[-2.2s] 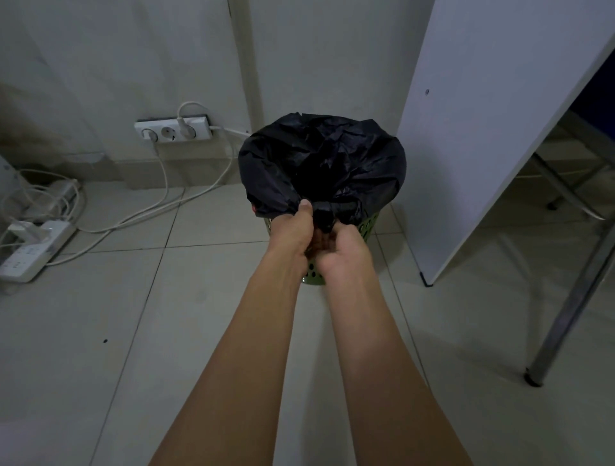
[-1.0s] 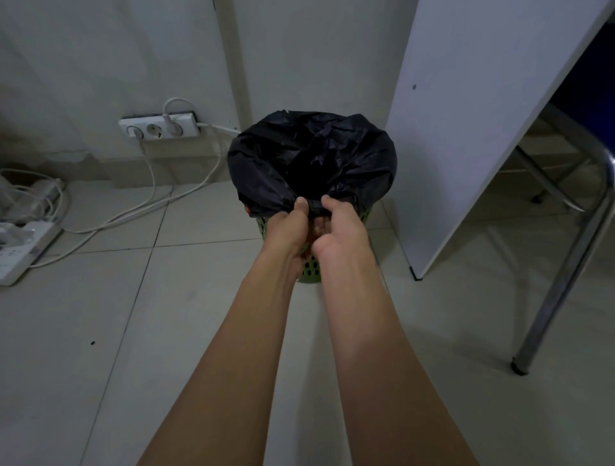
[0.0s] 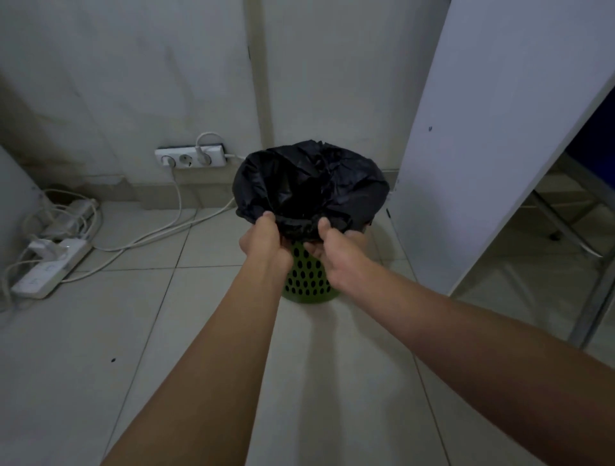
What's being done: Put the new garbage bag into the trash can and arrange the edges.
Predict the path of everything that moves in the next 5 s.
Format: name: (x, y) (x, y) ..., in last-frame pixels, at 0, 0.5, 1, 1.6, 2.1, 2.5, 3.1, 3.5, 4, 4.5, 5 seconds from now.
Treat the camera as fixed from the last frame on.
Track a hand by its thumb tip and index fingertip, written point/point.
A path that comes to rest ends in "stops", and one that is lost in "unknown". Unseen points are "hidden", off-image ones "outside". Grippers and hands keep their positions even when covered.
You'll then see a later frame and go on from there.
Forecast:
black garbage bag: (311, 187) (303, 189) (292, 186) (283, 189) (286, 192) (286, 188) (280, 188) (273, 191) (272, 190) (279, 192) (290, 190)
green perforated trash can: (307, 250) (303, 248) (297, 244) (291, 247) (285, 248) (294, 246) (287, 245) (281, 250) (282, 249) (285, 254) (291, 253)
left hand: (276, 216)/(275, 218) (264, 222)/(257, 224) (262, 210)/(264, 235) (251, 222)/(254, 225) (246, 230)/(248, 230) (265, 225)/(263, 225) (265, 237)/(240, 220) (243, 239)/(237, 231) (250, 221)/(262, 230) (237, 222)/(241, 230) (272, 244)/(238, 221)
right hand: (319, 224)/(319, 228) (325, 241)/(325, 234) (310, 226)/(308, 228) (304, 225)/(307, 228) (300, 235)/(304, 240) (310, 198)/(299, 217) (298, 233)/(297, 233) (305, 225)/(302, 235) (307, 234)/(303, 236) (323, 225)/(315, 223) (316, 214)/(308, 240)

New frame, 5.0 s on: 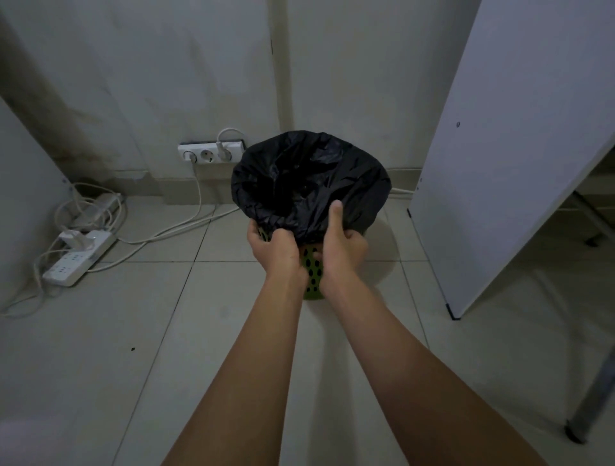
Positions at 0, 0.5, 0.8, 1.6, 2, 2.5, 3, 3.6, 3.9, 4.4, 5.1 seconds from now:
black garbage bag: (310, 185) (309, 186) (308, 185) (301, 185) (304, 192) (306, 191) (307, 190) (293, 192) (293, 192) (292, 194) (293, 199)
green perforated trash can: (309, 250) (307, 249) (309, 249) (308, 251) (309, 264) (308, 256) (310, 256) (303, 257) (298, 256) (295, 257) (294, 274)
left hand: (291, 240)/(257, 215) (289, 240)/(267, 234) (279, 223)/(290, 230) (260, 226)/(254, 216) (269, 233)/(257, 227) (302, 246)/(294, 248) (309, 246)/(306, 238) (287, 243)/(280, 237) (297, 246)/(302, 246) (309, 255)/(320, 250) (276, 252)/(258, 246)
right hand: (336, 210)/(327, 237) (326, 237)/(317, 233) (320, 235)/(312, 237) (337, 233)/(342, 226) (328, 246)/(334, 245) (316, 251)/(321, 250) (320, 249)/(319, 259) (332, 240)/(331, 253) (319, 247)/(333, 251) (297, 239)/(300, 253) (310, 257)/(312, 247)

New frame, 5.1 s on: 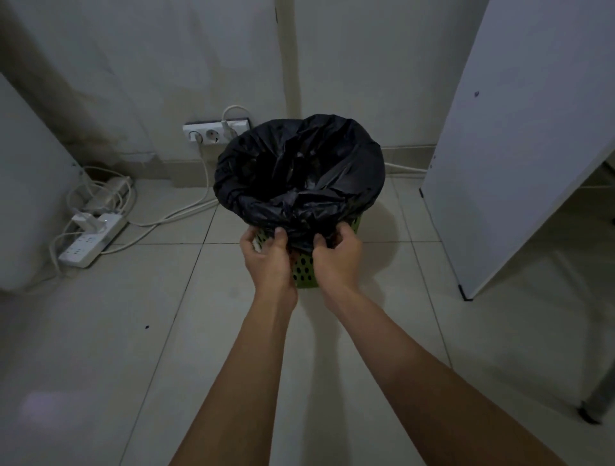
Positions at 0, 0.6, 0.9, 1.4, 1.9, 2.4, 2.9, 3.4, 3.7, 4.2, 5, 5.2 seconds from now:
black garbage bag: (300, 176) (303, 172) (303, 174) (303, 172) (303, 173) (302, 172) (300, 170) (303, 167) (308, 165) (310, 167) (320, 166) (320, 167)
green perforated trash can: (302, 254) (305, 240) (301, 241) (304, 240) (306, 238) (304, 240) (302, 239) (308, 235) (310, 230) (310, 232) (314, 228) (314, 228)
left hand: (283, 230)/(264, 225) (301, 249)/(301, 241) (289, 248)/(295, 245) (313, 229)/(309, 232) (309, 239)/(312, 235) (307, 228)/(303, 230) (298, 202)/(296, 213) (311, 202)/(316, 216) (261, 195)/(275, 222) (274, 218)/(271, 213) (261, 200)/(262, 192) (263, 210)/(258, 196)
right hand: (318, 236)/(320, 226) (278, 223)/(298, 231) (304, 233)/(304, 235) (311, 254)/(331, 227) (317, 231)/(312, 236) (306, 242)/(309, 228) (312, 224)/(312, 225) (314, 186)/(314, 206) (327, 196)/(331, 201) (325, 202)/(335, 207) (303, 201)/(310, 210) (298, 203)/(305, 212)

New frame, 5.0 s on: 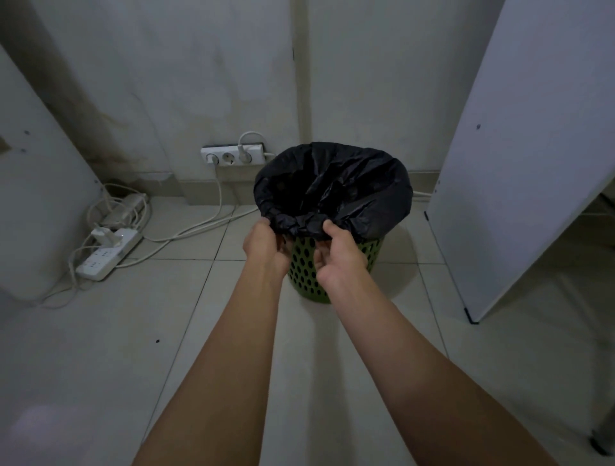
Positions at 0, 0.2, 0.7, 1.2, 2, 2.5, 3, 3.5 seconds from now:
black garbage bag: (332, 191) (332, 192) (332, 190) (321, 190) (318, 187) (322, 187) stops
left hand: (276, 221)/(277, 214) (277, 230)/(273, 218) (279, 208)/(287, 219) (284, 217)/(293, 226) (316, 223)/(297, 226) (307, 222)/(284, 225) (305, 221)/(287, 228) (310, 223)/(285, 224)
right hand: (317, 223)/(322, 232) (311, 225)/(318, 234) (308, 221)/(312, 228) (339, 219)/(340, 238) (350, 201)/(340, 219) (348, 202)/(360, 217) (365, 197)/(370, 212) (398, 210)/(393, 209)

